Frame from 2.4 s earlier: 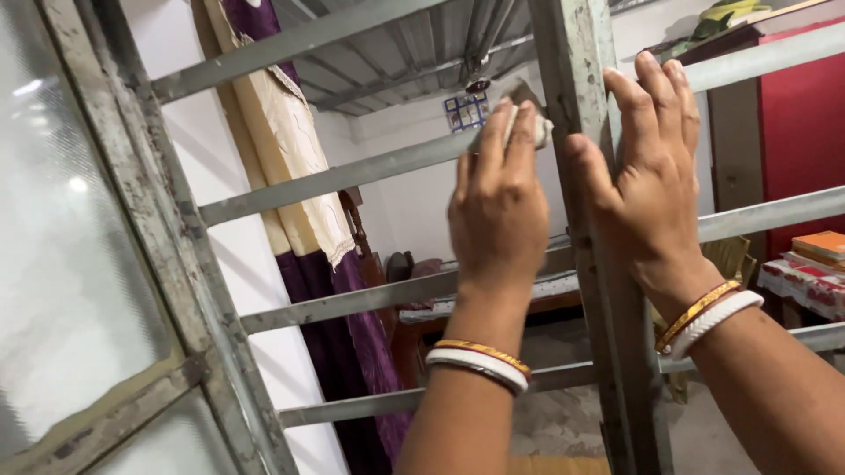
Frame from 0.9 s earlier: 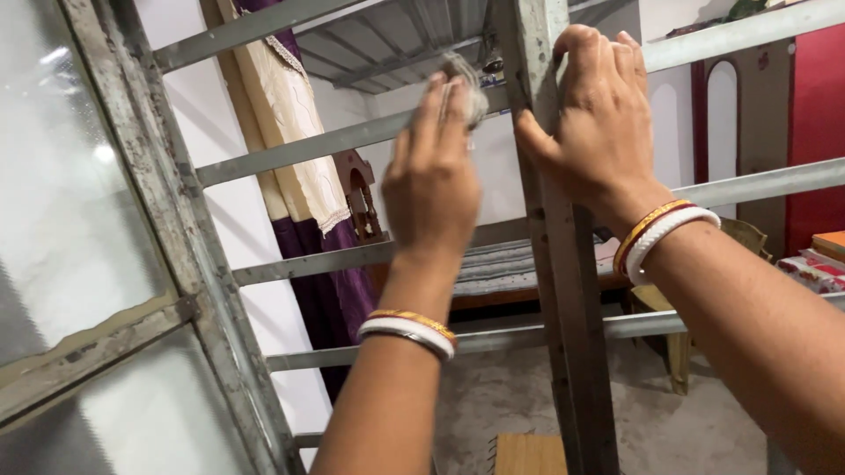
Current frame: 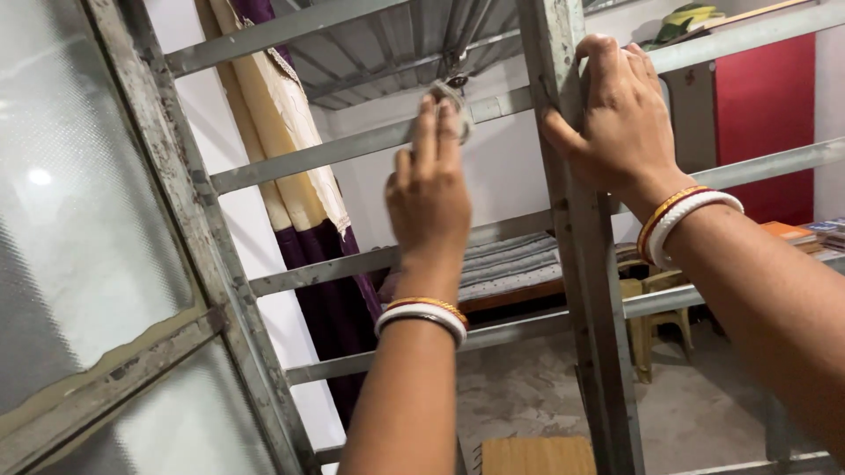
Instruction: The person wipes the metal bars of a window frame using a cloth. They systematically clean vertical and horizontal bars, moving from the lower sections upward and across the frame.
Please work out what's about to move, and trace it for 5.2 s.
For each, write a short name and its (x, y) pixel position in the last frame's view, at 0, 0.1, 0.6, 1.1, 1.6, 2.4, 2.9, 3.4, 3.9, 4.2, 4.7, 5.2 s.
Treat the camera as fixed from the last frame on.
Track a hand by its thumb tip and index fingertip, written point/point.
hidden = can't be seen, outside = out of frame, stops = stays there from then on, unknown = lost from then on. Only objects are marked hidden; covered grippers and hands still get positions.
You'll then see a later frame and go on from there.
small grey cloth: (452, 111) (425, 114) (408, 126) (405, 126) (410, 126) (430, 139) (423, 133) (405, 146) (410, 143) (380, 148) (369, 154) (332, 170)
left hand: (439, 147)/(446, 104) (424, 150)/(430, 107) (404, 161)/(409, 120) (399, 157)/(404, 120) (403, 159)/(405, 121) (433, 173)/(412, 126) (438, 180)/(395, 127) (440, 181)/(373, 134) (406, 198)/(344, 157) (393, 202)/(344, 163) (380, 224)/(320, 188) (373, 230)/(315, 194)
right hand: (547, 108)/(585, 61) (551, 104)/(587, 56) (556, 104)/(592, 59) (563, 105)/(594, 56) (561, 108)/(593, 64) (476, 145)/(480, 89) (428, 160)/(420, 117) (416, 170)/(396, 112) (409, 162)/(395, 114) (395, 178)/(372, 126) (386, 188)/(363, 134) (352, 194)/(329, 146)

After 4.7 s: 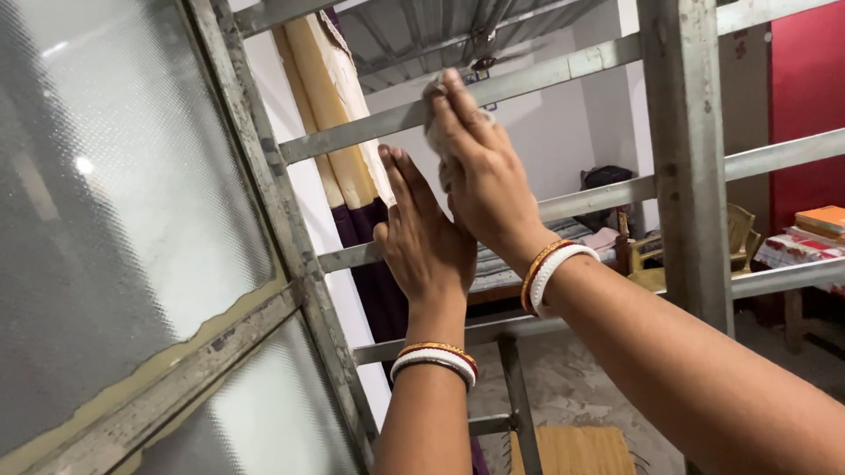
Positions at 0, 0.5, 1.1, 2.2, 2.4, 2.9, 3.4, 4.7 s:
small grey cloth: (448, 113) (412, 131) (392, 136) (348, 144) (354, 131) (349, 138) (329, 142) (300, 158)
left hand: (452, 189)/(393, 150) (444, 196)/(386, 158) (412, 207)/(357, 182) (409, 231)/(345, 200) (406, 229)/(345, 198) (402, 231)/(342, 199) (407, 230)/(347, 196) (397, 233)/(338, 200)
right hand: (462, 151)/(444, 91) (429, 156)/(410, 104) (412, 162)/(392, 109) (374, 177)/(344, 125) (374, 164)/(348, 113) (368, 167)/(341, 116) (347, 168)/(316, 123) (337, 196)/(281, 169)

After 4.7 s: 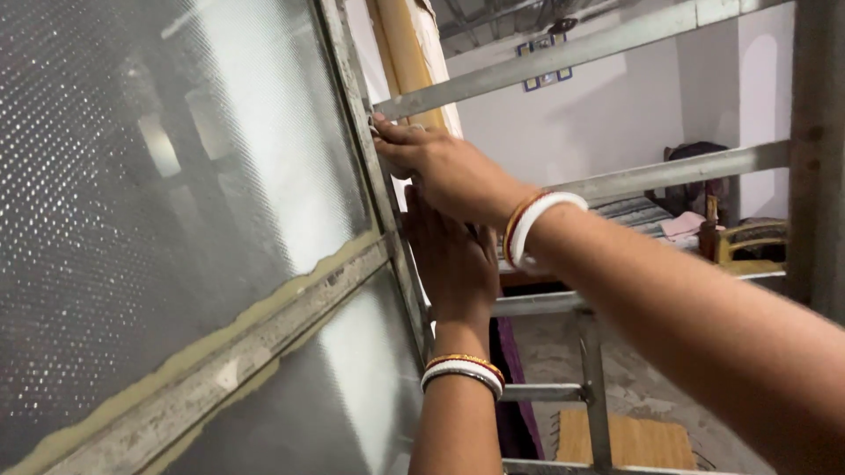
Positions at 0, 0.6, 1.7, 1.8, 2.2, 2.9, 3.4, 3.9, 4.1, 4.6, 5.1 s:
small grey cloth: (396, 129) hidden (478, 194) (447, 203) (450, 206) (431, 209) (439, 205) (455, 204) (496, 200) (497, 187) (496, 183)
left hand: (488, 212)/(432, 174) (470, 257)/(434, 222) (495, 218)/(469, 185) (474, 225)/(448, 195) (469, 231)/(442, 198) (462, 223)/(435, 193) (472, 225)/(447, 192) (479, 229)/(449, 190) (501, 235)/(477, 194) (510, 224)/(482, 198) (509, 228)/(487, 195)
right hand: (429, 170)/(376, 139) (420, 211)/(386, 196) (561, 180)/(590, 182) (562, 179)/(591, 181) (562, 180)/(593, 181) (559, 179)/(593, 179) (563, 182)/(596, 181) (570, 193)/(591, 180) (571, 185)/(579, 159) (513, 228)/(491, 191) (514, 231)/(493, 193)

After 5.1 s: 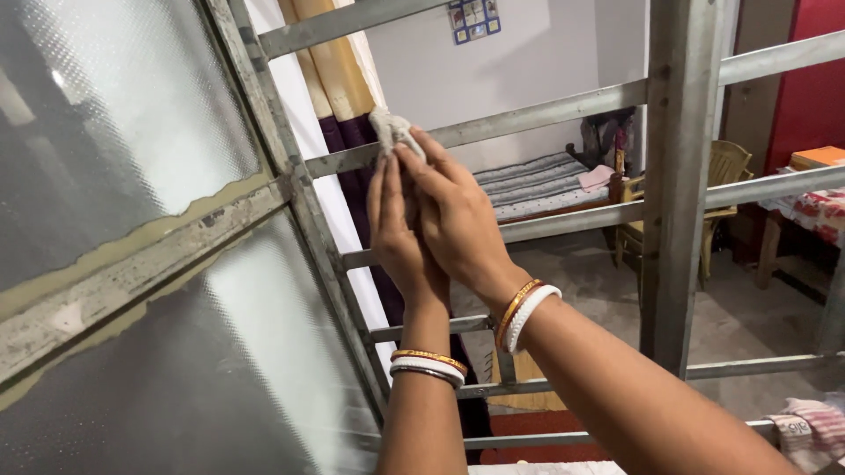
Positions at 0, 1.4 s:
small grey cloth: (396, 140) (430, 113)
left hand: (414, 187)/(390, 154) (461, 163)/(428, 127)
right hand: (418, 190)/(393, 151) (457, 170)/(434, 126)

